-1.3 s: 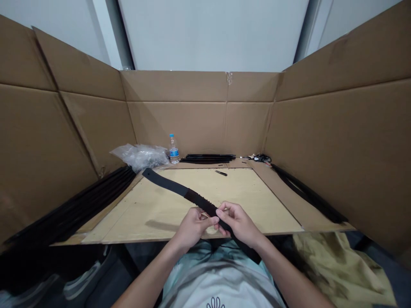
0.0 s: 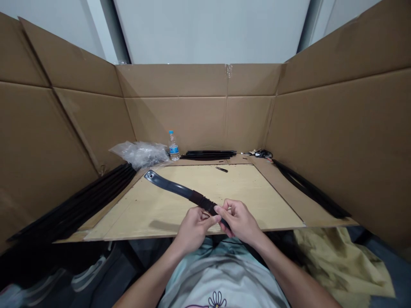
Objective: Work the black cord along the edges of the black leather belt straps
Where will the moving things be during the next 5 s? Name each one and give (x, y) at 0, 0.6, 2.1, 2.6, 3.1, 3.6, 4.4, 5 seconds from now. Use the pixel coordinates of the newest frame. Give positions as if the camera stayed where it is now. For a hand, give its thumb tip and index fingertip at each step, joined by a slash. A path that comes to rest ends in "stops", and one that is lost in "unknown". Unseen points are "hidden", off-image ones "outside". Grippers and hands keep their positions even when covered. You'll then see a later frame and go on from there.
curved black strap: (212, 208) (214, 210) (216, 209) (217, 210) (217, 209) (223, 208) (229, 202) (234, 196)
thin black cord: (207, 214) (207, 217) (207, 218) (206, 214) (209, 211) (207, 208) (206, 205) (201, 200)
left hand: (224, 216)/(226, 230) (222, 219)/(222, 221) (216, 219)/(214, 227) (212, 214)/(209, 220) (210, 214)/(208, 220) (206, 210)/(203, 217) (203, 209)/(199, 216) (194, 203)/(188, 211)
right hand: (214, 206)/(223, 217) (219, 203)/(220, 216) (218, 206)/(218, 215) (215, 218)/(214, 211) (216, 221)/(214, 206) (213, 214)/(213, 214) (217, 206)/(227, 212) (225, 198)/(229, 203)

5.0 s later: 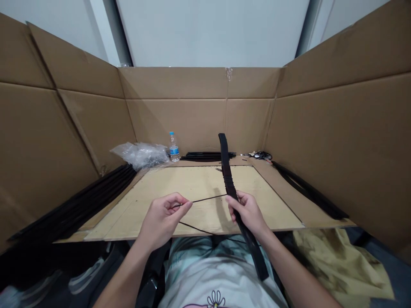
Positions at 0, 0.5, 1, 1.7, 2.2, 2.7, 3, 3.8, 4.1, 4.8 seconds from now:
curved black strap: (233, 197) (238, 195) (239, 191) (244, 190) (242, 192) (248, 190) (249, 192) (232, 201) (224, 211) (223, 210)
thin black cord: (201, 200) (198, 199) (193, 195) (191, 194) (185, 191) (182, 190) (179, 190) (204, 229) (217, 227) (214, 213)
left hand: (194, 203)/(189, 211) (187, 203)/(182, 210) (178, 202)/(173, 208) (172, 201)/(166, 205) (160, 196)/(153, 200) (153, 191)/(146, 198) (149, 191)/(143, 196) (197, 225)/(200, 212) (223, 222)/(219, 216) (216, 215)/(216, 217)
right hand: (224, 198)/(229, 203) (227, 195)/(232, 200) (237, 186)/(232, 191) (234, 190)/(239, 186) (238, 188)/(237, 189) (239, 186)/(238, 183) (236, 189)/(241, 187) (223, 203)/(225, 206) (215, 213)/(214, 214) (217, 217)/(211, 211)

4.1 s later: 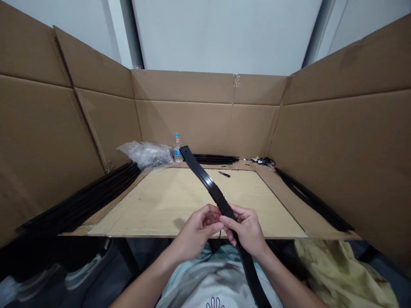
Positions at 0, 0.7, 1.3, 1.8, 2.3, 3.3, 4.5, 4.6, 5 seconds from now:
curved black strap: (228, 214) (227, 213) (230, 213) (232, 210) (236, 208) (233, 207) (239, 198) (239, 197) (241, 195)
thin black cord: (220, 230) (218, 216) (217, 213) (214, 209) (212, 208) (203, 201) (198, 196) stops
left hand: (227, 225)/(222, 219) (220, 217)/(219, 219) (215, 214)/(214, 218) (208, 209)/(207, 214) (206, 208)/(205, 213) (192, 200)/(190, 204) (183, 199)/(180, 202) (182, 198)/(179, 202) (180, 200)/(177, 203)
right hand: (219, 215)/(218, 217) (221, 220)/(215, 214) (229, 216)/(219, 212) (221, 215)/(224, 212) (226, 210)/(228, 208) (221, 207)/(224, 205) (230, 196)/(233, 199) (230, 197)/(234, 198) (235, 192)/(235, 197)

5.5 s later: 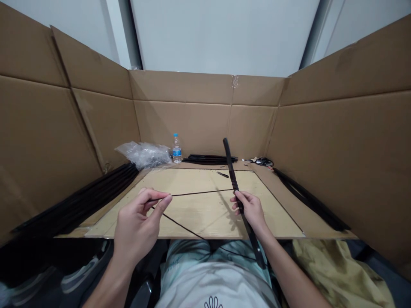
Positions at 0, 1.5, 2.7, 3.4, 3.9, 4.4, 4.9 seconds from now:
curved black strap: (238, 195) (241, 195) (215, 215) (216, 215) (220, 222) (221, 222) (215, 216)
thin black cord: (190, 193) (192, 219) (201, 235) (207, 233) (207, 235) stops
left hand: (169, 198)/(166, 200) (166, 212)/(166, 213) (216, 218)/(213, 215) (217, 218)/(215, 216) (219, 217)/(216, 223) (219, 216)/(213, 221) (218, 218)/(210, 217)
right hand: (235, 191)/(234, 197) (240, 194)/(239, 188) (219, 219)/(216, 220) (217, 210)/(225, 226) (218, 207)/(222, 220) (221, 204)/(217, 219) (216, 222)/(212, 215)

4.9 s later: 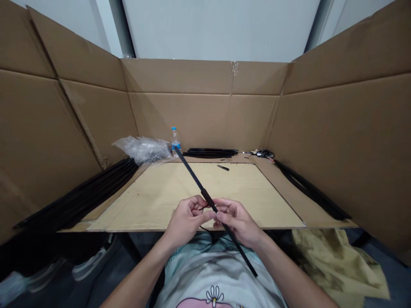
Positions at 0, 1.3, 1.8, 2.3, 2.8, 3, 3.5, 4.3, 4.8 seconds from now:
curved black strap: (215, 209) (213, 206) (211, 210) (206, 206) (206, 206) (210, 209) (207, 208) (212, 207) (212, 208)
left hand: (217, 211)/(210, 210) (211, 205)/(202, 206) (212, 211)/(202, 210) (208, 209)/(204, 204) (211, 212)/(207, 201) (211, 213)/(206, 211) (211, 214)/(206, 212) (213, 213)/(211, 218) (212, 210)/(212, 219)
right hand: (216, 215)/(212, 208) (213, 212)/(217, 211) (207, 225)/(215, 220) (207, 221)/(207, 218) (210, 218)/(208, 210) (206, 227)/(217, 222) (208, 221)/(205, 219) (209, 220)/(220, 221) (209, 221)/(215, 222)

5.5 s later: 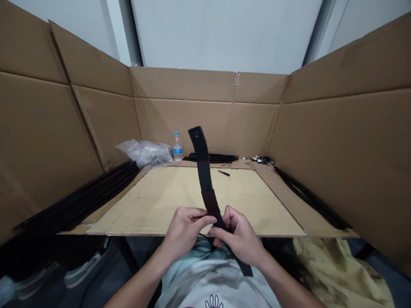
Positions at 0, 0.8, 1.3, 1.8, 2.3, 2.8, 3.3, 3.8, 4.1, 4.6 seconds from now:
curved black strap: (215, 213) (217, 214) (221, 216) (219, 213) (218, 217) (206, 224) (210, 223) (217, 215) (218, 216) (216, 212)
thin black cord: (202, 235) (203, 237) (213, 206) (206, 234) (205, 237) (199, 230) (202, 230) (204, 233) stops
left hand: (216, 218)/(217, 226) (217, 215)/(214, 230) (222, 218)/(224, 228) (215, 211)/(215, 225) (220, 220)/(226, 219) (210, 217)/(210, 216) (210, 214)/(207, 219) (215, 219)/(210, 221) (216, 218)/(204, 222) (216, 212)/(204, 216)
right hand: (211, 227)/(223, 226) (216, 225)/(224, 221) (222, 208)/(226, 223) (224, 212)/(225, 218) (215, 233)/(223, 225) (214, 252)/(216, 237) (211, 247)/(217, 235) (211, 226)/(224, 225) (222, 209)/(226, 224) (220, 218)/(215, 211)

